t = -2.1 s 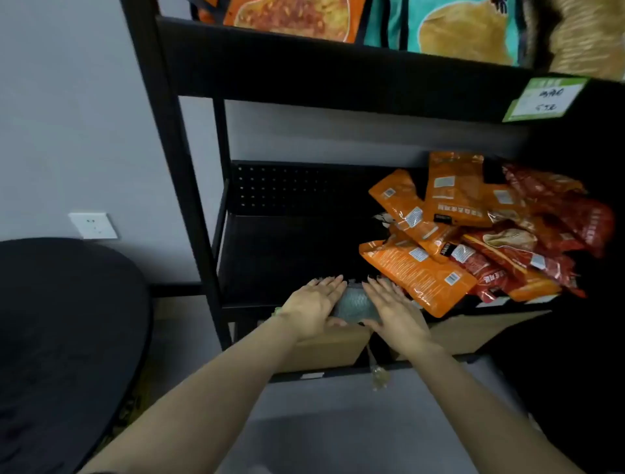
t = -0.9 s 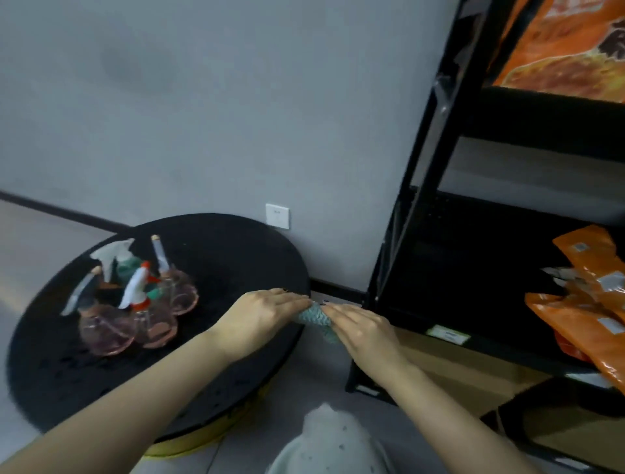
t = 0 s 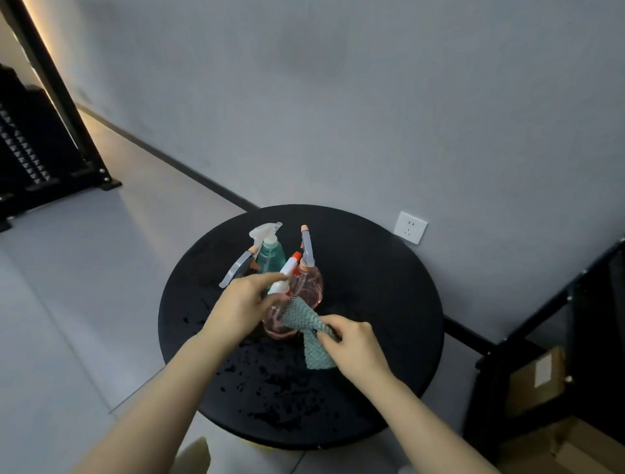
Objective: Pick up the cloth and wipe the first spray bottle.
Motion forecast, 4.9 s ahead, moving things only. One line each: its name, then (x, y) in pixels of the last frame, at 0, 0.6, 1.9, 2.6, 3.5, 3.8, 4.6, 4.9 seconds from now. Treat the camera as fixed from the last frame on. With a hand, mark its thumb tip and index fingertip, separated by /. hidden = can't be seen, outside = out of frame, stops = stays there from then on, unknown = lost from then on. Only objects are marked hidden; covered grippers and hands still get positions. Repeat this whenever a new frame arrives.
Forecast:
green mesh cleaning cloth: (312, 330) (329, 337) (287, 299) (284, 321) (285, 318) (285, 315) (288, 308) (295, 362)
pink spray bottle with white head and red trigger: (280, 307) (285, 306) (296, 321) (295, 324) (296, 330) (296, 324) (299, 328) (286, 318)
left hand: (286, 298)/(287, 274) (288, 275)/(289, 280) (281, 260)/(285, 269) (284, 261)/(284, 272) (292, 255)/(293, 272) (292, 246)/(294, 264) (295, 255)/(294, 271) (283, 251)/(283, 265)
right hand: (318, 332)/(312, 319) (337, 335)/(331, 312) (310, 320)/(291, 296) (321, 332)/(286, 315) (324, 326)/(288, 309) (324, 323)/(291, 307) (322, 319)/(292, 299) (323, 362)/(296, 364)

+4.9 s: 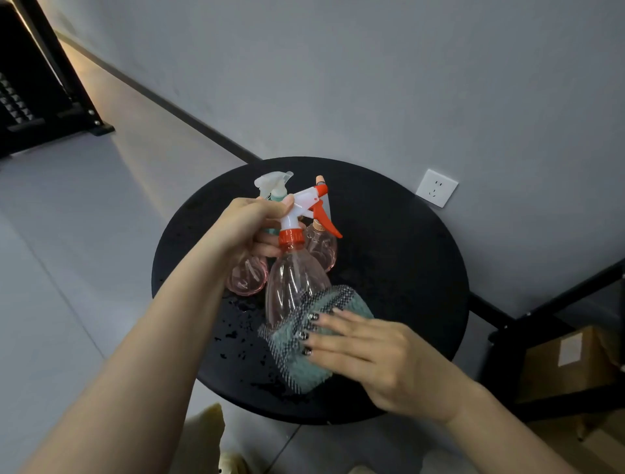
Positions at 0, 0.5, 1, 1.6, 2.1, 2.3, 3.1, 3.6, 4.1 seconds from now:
green mesh cleaning cloth: (311, 338) (303, 277) (310, 323) (308, 311) (305, 287) (305, 277) (309, 279) (316, 325) (319, 306)
pink spray bottle with white head and red trigger: (297, 283) (309, 302) (300, 280) (304, 285) (311, 293) (313, 296) (316, 299) (305, 282) (311, 284)
left hand: (297, 202)/(296, 221) (314, 212)/(314, 231) (302, 200)/(301, 219) (305, 203)/(303, 223) (314, 207)/(313, 224) (316, 209)/(314, 226) (318, 213)/(316, 233) (301, 203)/(296, 216) (305, 204)/(303, 218)
right hand: (345, 340)/(311, 340) (347, 294)/(310, 268) (348, 324)/(312, 320) (348, 317)/(313, 308) (353, 301)/(309, 279) (349, 296)/(310, 270) (350, 299)/(314, 270) (356, 333)/(321, 329) (358, 318)/(326, 298)

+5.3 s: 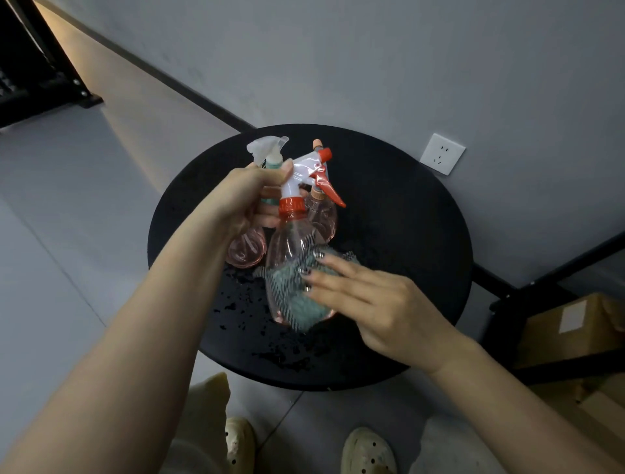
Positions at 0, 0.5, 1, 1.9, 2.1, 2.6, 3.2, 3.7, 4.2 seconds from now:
green mesh cleaning cloth: (304, 288) (307, 285) (324, 237) (332, 232) (355, 245) (341, 336) (357, 246) (315, 225) (310, 271)
pink spray bottle with white head and red trigger: (297, 256) (302, 261) (317, 268) (313, 261) (320, 257) (331, 265) (327, 251) (315, 258) (309, 253)
left hand: (297, 167)/(297, 183) (305, 173)/(303, 191) (316, 181)/(315, 196) (307, 172)/(309, 187) (310, 164)/(319, 181) (331, 177)/(332, 186) (333, 201)/(322, 208) (309, 203)/(321, 213) (316, 193)/(310, 211)
right hand: (349, 288)/(311, 282) (354, 289)/(310, 280) (353, 255)/(331, 220) (335, 265)/(328, 227) (346, 285)/(333, 237) (341, 287)/(322, 258) (314, 278)/(338, 234) (349, 252)/(322, 221) (347, 274)/(310, 270)

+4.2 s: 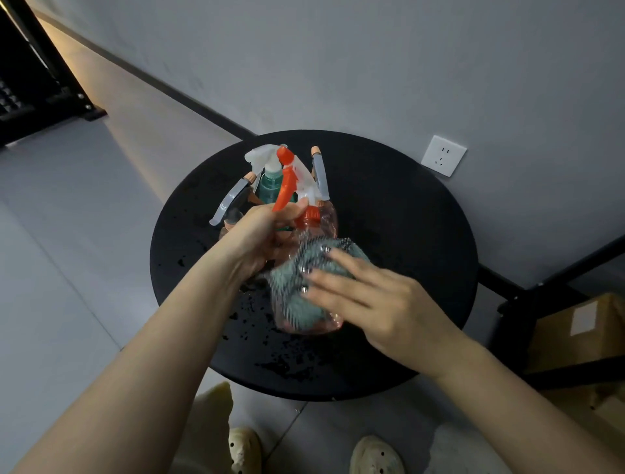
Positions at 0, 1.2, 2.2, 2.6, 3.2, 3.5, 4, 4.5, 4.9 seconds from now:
green mesh cleaning cloth: (309, 281) (306, 296) (312, 309) (305, 240) (308, 281) (307, 240) (312, 298) (311, 267) (307, 284)
pink spray bottle with white head and red trigger: (309, 262) (300, 257) (297, 257) (311, 269) (304, 255) (314, 269) (298, 249) (311, 263) (297, 245)
left hand: (314, 201)/(309, 219) (305, 198)/(309, 207) (296, 189)/(300, 191) (310, 203)/(321, 216) (299, 191)/(307, 202) (311, 200)/(321, 215) (294, 187)/(300, 187) (312, 200)/(318, 213) (294, 185)/(302, 187)
right hand: (346, 284)/(309, 280) (348, 308)/(313, 298) (338, 329)/(316, 325) (346, 259)/(312, 226) (355, 285)/(313, 277) (348, 259)/(317, 228) (342, 304)/(312, 302) (356, 272)/(317, 266) (333, 296)/(306, 287)

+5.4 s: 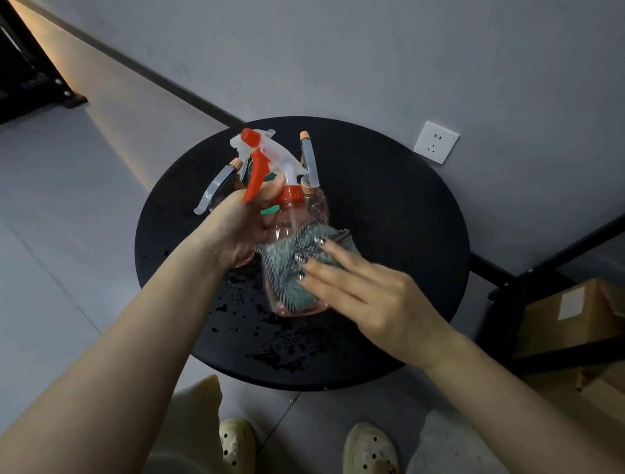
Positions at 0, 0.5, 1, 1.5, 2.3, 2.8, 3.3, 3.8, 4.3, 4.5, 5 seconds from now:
green mesh cleaning cloth: (301, 265) (300, 233) (326, 258) (311, 330) (356, 226) (313, 236) (308, 248) (313, 269) (298, 233) (303, 265) (300, 231)
pink spray bottle with white head and red trigger: (294, 242) (305, 253) (292, 230) (313, 241) (324, 233) (314, 243) (307, 241) (296, 232) (305, 254) (294, 230) (306, 245)
left hand: (288, 177)/(297, 187) (306, 183)/(314, 199) (280, 164)/(286, 164) (305, 168)/(326, 184) (320, 186)/(317, 190) (305, 196)/(317, 211) (303, 191)/(312, 205) (291, 190)/(305, 196) (302, 201)/(311, 212) (285, 189)/(295, 199) (305, 191)/(313, 207)
right hand: (335, 275)/(306, 266) (352, 249)/(311, 225) (356, 277)/(334, 240) (323, 285)/(300, 252) (307, 271)/(354, 211) (352, 259)/(316, 236) (352, 258)/(304, 245) (334, 296)/(304, 279) (341, 255)/(303, 218) (355, 272)/(310, 265) (344, 253)/(305, 221)

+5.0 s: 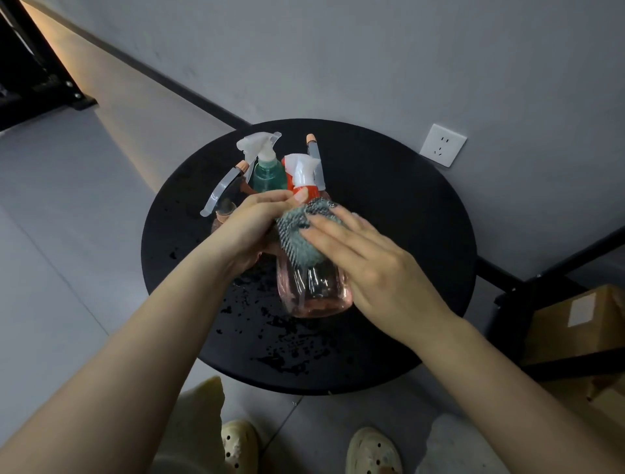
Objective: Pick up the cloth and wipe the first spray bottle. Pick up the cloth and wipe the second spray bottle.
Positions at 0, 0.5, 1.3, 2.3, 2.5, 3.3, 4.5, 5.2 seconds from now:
green mesh cleaning cloth: (306, 235) (318, 279) (315, 277) (356, 232) (339, 275) (385, 282) (432, 286) (375, 279)
pink spray bottle with white head and red trigger: (311, 248) (299, 232) (302, 233) (315, 219) (323, 211) (358, 215) (423, 234) (420, 232)
left hand: (311, 194)/(318, 210) (293, 190)/(306, 196) (297, 190)/(310, 198) (300, 176)/(308, 184) (306, 169)/(314, 171) (356, 186)/(354, 172) (430, 233)/(425, 217) (341, 182)/(309, 162)
right hand: (350, 257)/(311, 224) (341, 303)/(313, 293) (338, 299)/(311, 286) (369, 245)/(363, 206) (358, 256)/(349, 228) (395, 279)/(382, 254) (438, 269)/(430, 263) (381, 264)/(376, 251)

